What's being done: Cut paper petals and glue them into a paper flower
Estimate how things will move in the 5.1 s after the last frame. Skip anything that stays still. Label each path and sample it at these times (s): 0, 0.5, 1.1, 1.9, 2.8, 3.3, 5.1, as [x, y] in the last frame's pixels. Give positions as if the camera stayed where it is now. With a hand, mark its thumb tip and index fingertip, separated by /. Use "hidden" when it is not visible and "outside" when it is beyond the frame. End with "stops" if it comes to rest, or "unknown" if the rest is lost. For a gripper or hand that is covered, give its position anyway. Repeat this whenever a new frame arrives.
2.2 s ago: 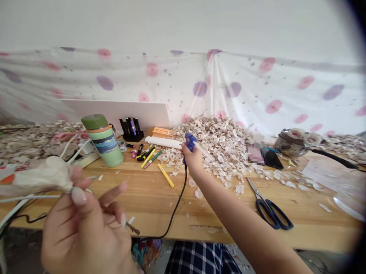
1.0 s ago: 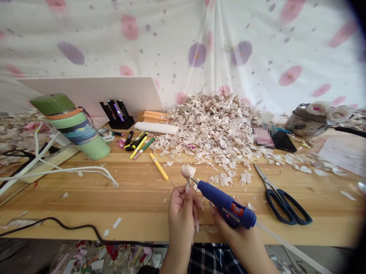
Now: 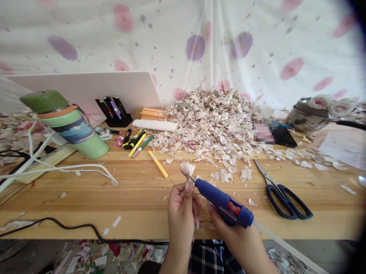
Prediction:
blue hot glue gun: [224, 203] [224, 203] [225, 202] [224, 202] [224, 202] [237, 189] [129, 168]
cream paper flower on stem: [188, 170] [188, 169] [188, 169] [188, 169] [188, 169] [179, 171] [173, 173]
left hand: [191, 182]/[192, 191] [190, 181]/[192, 191] [189, 181]/[192, 191] [190, 181]/[193, 191] [191, 181]/[193, 191] [182, 183]/[186, 191] [176, 192]/[179, 196]
right hand: [210, 202]/[214, 213] [212, 203]/[216, 215] [213, 202]/[215, 213] [215, 202]/[218, 214] [215, 204]/[218, 215] [216, 194]/[219, 202] outside

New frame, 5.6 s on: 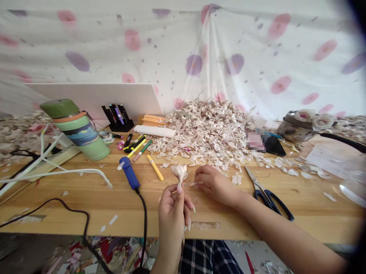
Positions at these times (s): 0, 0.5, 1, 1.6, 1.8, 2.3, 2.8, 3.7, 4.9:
cream paper flower on stem: [180, 173] [200, 176] [204, 176] [203, 174] [199, 172] [200, 172] [201, 173] [200, 173] [206, 175]
pale paper petal: [193, 183] [211, 177] [210, 173] [207, 172] hidden hidden hidden hidden hidden
left hand: [182, 184]/[184, 190] [203, 184]/[200, 191] [208, 184]/[205, 193] [207, 184]/[204, 192] [204, 183]/[202, 191] [203, 186]/[204, 196] [204, 187]/[203, 197] [202, 186]/[202, 199] [206, 191]/[210, 196]
right hand: [197, 184]/[196, 187] [210, 175]/[210, 179] [209, 170]/[210, 174] [211, 168]/[212, 161] [219, 177]/[214, 173] [211, 191]/[204, 183] [212, 191]/[204, 184] [214, 190]/[205, 184] [218, 189]/[210, 183]

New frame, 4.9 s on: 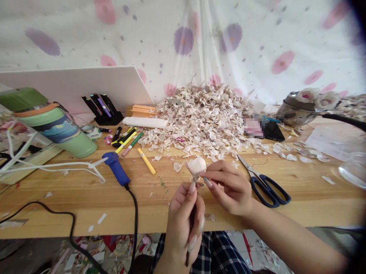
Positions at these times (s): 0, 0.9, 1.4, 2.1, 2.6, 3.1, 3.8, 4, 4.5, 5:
cream paper flower on stem: [196, 167] [191, 166] [191, 167] [192, 168] [194, 167] [193, 167] [198, 170] [203, 176] [200, 192] [198, 185]
left hand: [196, 185]/[201, 190] [193, 184]/[194, 195] [195, 185]/[194, 194] [197, 185]/[195, 195] [194, 188]/[196, 189] [190, 187]/[195, 190] [197, 193]/[202, 191] [197, 195]/[202, 201] [197, 201]/[196, 201] [199, 194]/[190, 195]
right hand: [210, 182]/[199, 177] [208, 186]/[195, 182] [208, 185]/[198, 181] [209, 183]/[199, 179] [209, 184]/[199, 179] [210, 184]/[200, 178] [217, 190]/[206, 183] [219, 194]/[207, 189] [230, 200]/[220, 193] [209, 183]/[195, 184]

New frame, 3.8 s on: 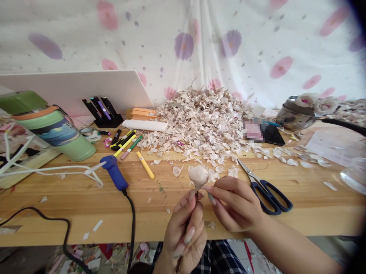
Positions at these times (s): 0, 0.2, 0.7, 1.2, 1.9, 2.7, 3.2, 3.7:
cream paper flower on stem: [198, 176] [203, 182] [199, 199] [197, 192] [192, 184] [193, 175] [192, 177] [191, 178]
left hand: [196, 200]/[202, 198] [196, 203]/[202, 209] [196, 209]/[195, 208] [199, 201]/[190, 203] [197, 199]/[190, 204] [195, 192]/[197, 198] [195, 190]/[194, 201] [191, 196]/[191, 205]
right hand: [217, 197]/[205, 190] [220, 202]/[207, 197] [230, 209]/[220, 202] [209, 190]/[194, 191] [211, 195]/[196, 194] [210, 183]/[202, 178] [207, 185]/[200, 180] [206, 185]/[198, 182]

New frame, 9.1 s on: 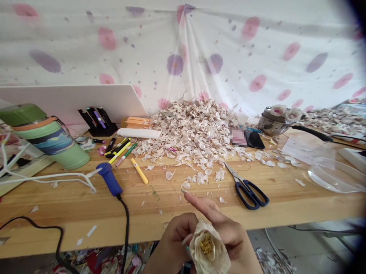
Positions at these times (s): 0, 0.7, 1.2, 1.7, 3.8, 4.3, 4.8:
cream paper flower on stem: [209, 248] [214, 245] [201, 228] [187, 222] [196, 230] [179, 201] [168, 207]
left hand: [210, 251]/[200, 262] [198, 227]/[199, 238] [194, 222]/[188, 231] [195, 220]/[191, 232] [197, 218]/[191, 234] [173, 197]/[172, 209] [174, 203]/[170, 198]
right hand: [189, 271]/[185, 255] [192, 244]/[188, 229] [186, 241]/[183, 222] [188, 257]/[193, 205] unknown

